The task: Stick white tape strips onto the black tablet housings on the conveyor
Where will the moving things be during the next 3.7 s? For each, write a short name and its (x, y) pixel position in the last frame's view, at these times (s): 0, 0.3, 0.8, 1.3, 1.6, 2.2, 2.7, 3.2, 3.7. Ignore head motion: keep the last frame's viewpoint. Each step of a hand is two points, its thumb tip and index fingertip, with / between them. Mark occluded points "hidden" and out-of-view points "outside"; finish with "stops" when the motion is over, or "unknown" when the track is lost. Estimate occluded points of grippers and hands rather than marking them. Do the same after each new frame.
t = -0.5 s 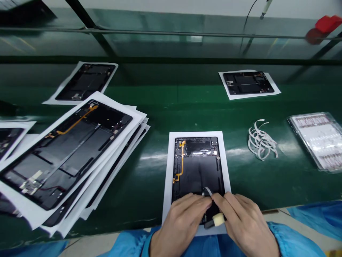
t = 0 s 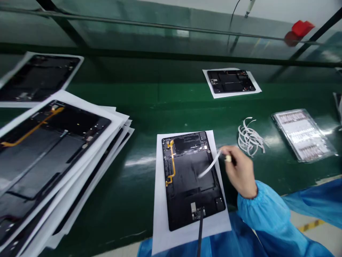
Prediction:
black tweezers with cream grip: (228, 158) (266, 144) (212, 172) (202, 155) (200, 156) (198, 158) stops
white tape backing strip: (211, 166) (252, 140) hidden hidden hidden hidden hidden hidden hidden
long black ribbon cable: (195, 185) (195, 185) (195, 184) (197, 175) stops
right hand: (228, 156)/(220, 152) (263, 143)/(260, 135) (201, 176)/(198, 178) (196, 159)/(200, 162) (198, 157)/(196, 159) stops

